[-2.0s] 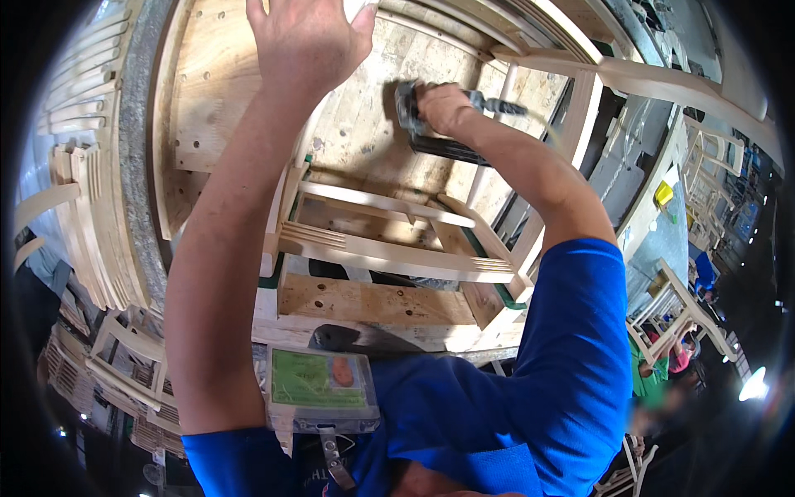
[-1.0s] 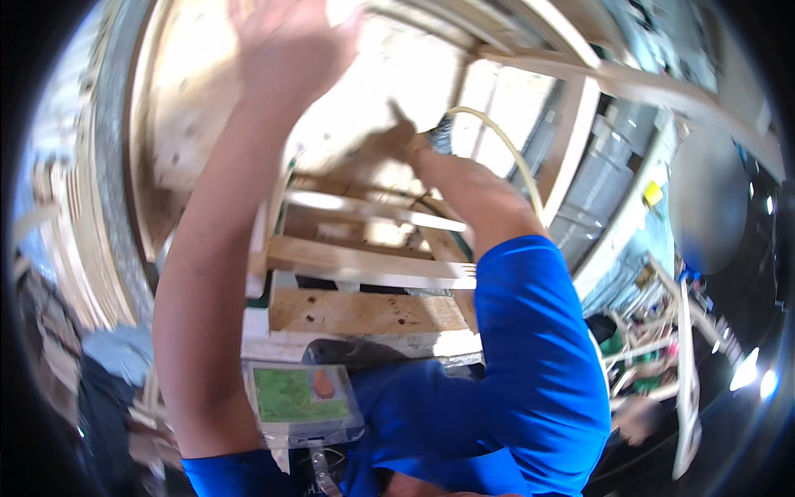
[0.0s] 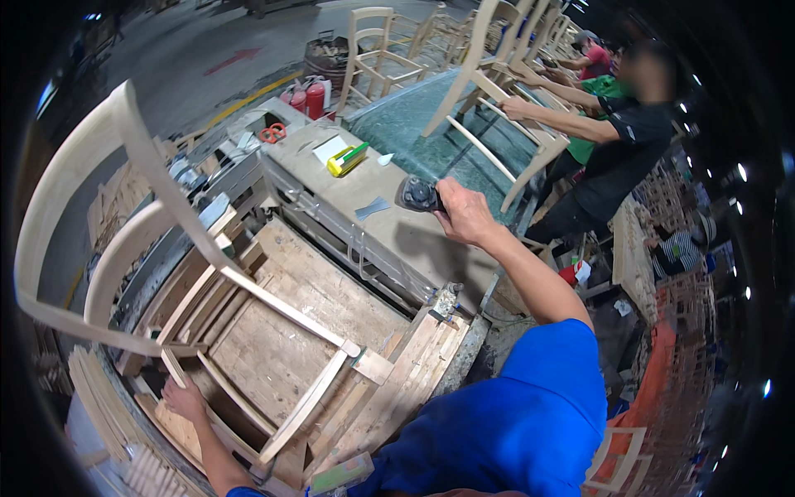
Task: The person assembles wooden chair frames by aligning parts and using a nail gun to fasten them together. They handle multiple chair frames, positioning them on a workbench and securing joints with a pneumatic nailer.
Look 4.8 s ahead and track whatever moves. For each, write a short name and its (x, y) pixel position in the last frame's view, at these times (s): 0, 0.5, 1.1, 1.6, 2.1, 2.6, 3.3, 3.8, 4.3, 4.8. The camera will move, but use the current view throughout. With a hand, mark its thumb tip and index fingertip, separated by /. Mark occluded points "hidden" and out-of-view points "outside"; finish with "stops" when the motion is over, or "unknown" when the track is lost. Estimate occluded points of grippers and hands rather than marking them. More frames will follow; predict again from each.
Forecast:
pneumatic nail gun: (425, 196) (452, 242) (455, 248) stops
left hand: (184, 374)/(168, 374) (184, 372)/(166, 372) (184, 370)/(168, 371) (184, 372)/(168, 372) (186, 374)/(169, 373) (183, 369)/(168, 365) (198, 404)/(167, 380) stops
right hand: (437, 212)/(441, 195) (448, 258)/(452, 244) (320, 332)/(326, 302) (310, 335)/(317, 322) (311, 336)/(312, 318) (318, 338)/(312, 320) (301, 345)/(305, 336) (457, 290)/(469, 271) (455, 279)/(459, 280) (343, 307)/(348, 294)

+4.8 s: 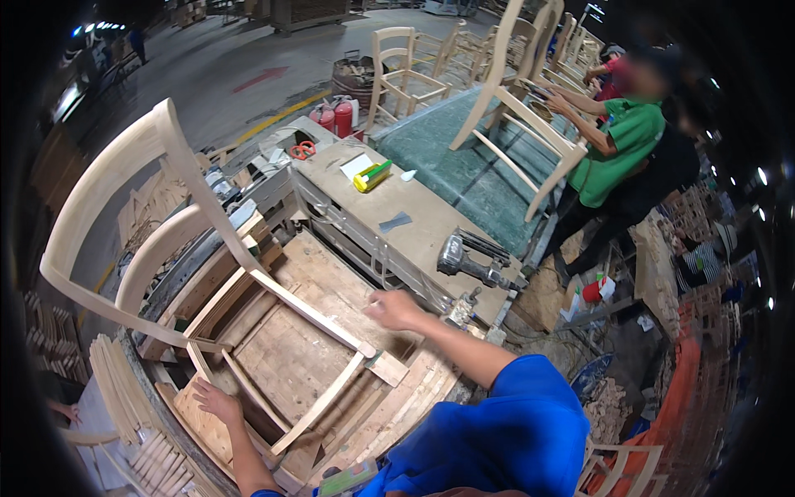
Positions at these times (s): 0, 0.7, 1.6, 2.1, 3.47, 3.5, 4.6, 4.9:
wooden chair frame: (234, 304) (254, 297) (206, 294) outside outside outside (596, 462) (594, 463)
left hand: (219, 398)/(193, 373) (252, 370)/(235, 361) (204, 401)/(199, 381) unknown
right hand: (364, 313)/(370, 302) (341, 292)/(342, 285) (268, 238)/(270, 226) (158, 463)/(138, 431) outside outside (561, 486)/(556, 487) (567, 484)/(561, 487)

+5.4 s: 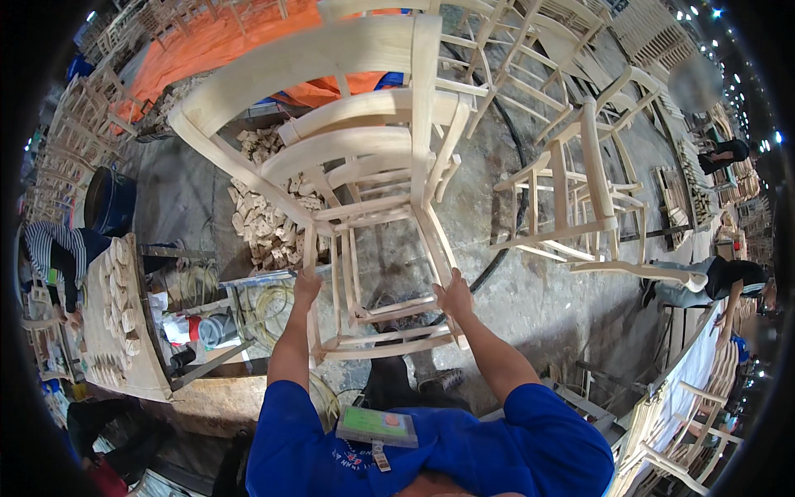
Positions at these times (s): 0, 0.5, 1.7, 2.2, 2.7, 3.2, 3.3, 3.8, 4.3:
wooden chair frame: (366, 224) (380, 220) (352, 203) stops
wooden chair frame: (571, 201) (571, 201) (565, 218) (584, 264) (567, 298) (540, 328) (537, 324) (545, 317) (668, 249)
left hand: (323, 268)/(308, 260) (391, 300)/(361, 283) (609, 223)/(598, 217) (649, 326)/(643, 329) (631, 259)/(627, 249) (581, 250)/(586, 231) (572, 246)/(574, 225) (565, 238)/(553, 228) (614, 174)/(608, 175)
right hand: (433, 287)/(456, 267) (510, 374)/(518, 367) (609, 341)/(592, 335) (661, 317)/(645, 311) (633, 363)/(624, 358) (596, 417)/(589, 418) (588, 419)/(577, 421) (605, 417)/(595, 429) unknown

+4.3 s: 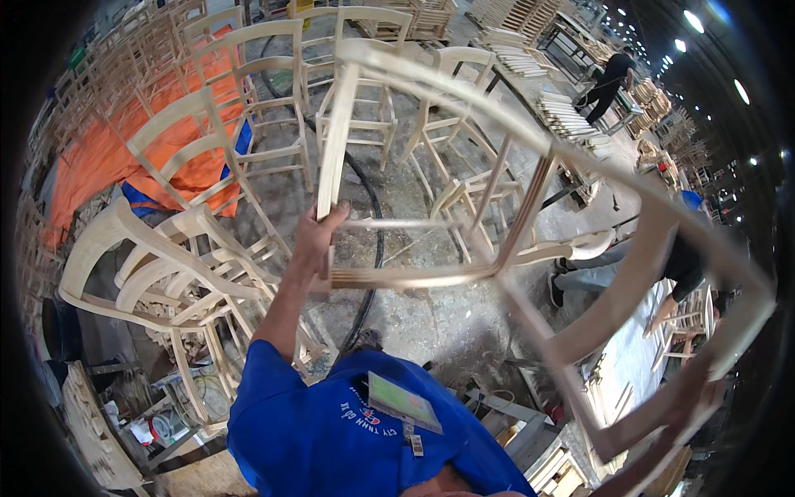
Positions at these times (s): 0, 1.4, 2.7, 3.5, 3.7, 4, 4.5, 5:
wooden chair frame: (509, 236) (590, 472) outside outside outside outside outside outside
left hand: (344, 209)/(343, 212) (718, 395)/(705, 385) outside/(583, 496) outside outside/(555, 496) (556, 496)/(551, 490) (542, 487)/(541, 481) (538, 485)/(545, 482)

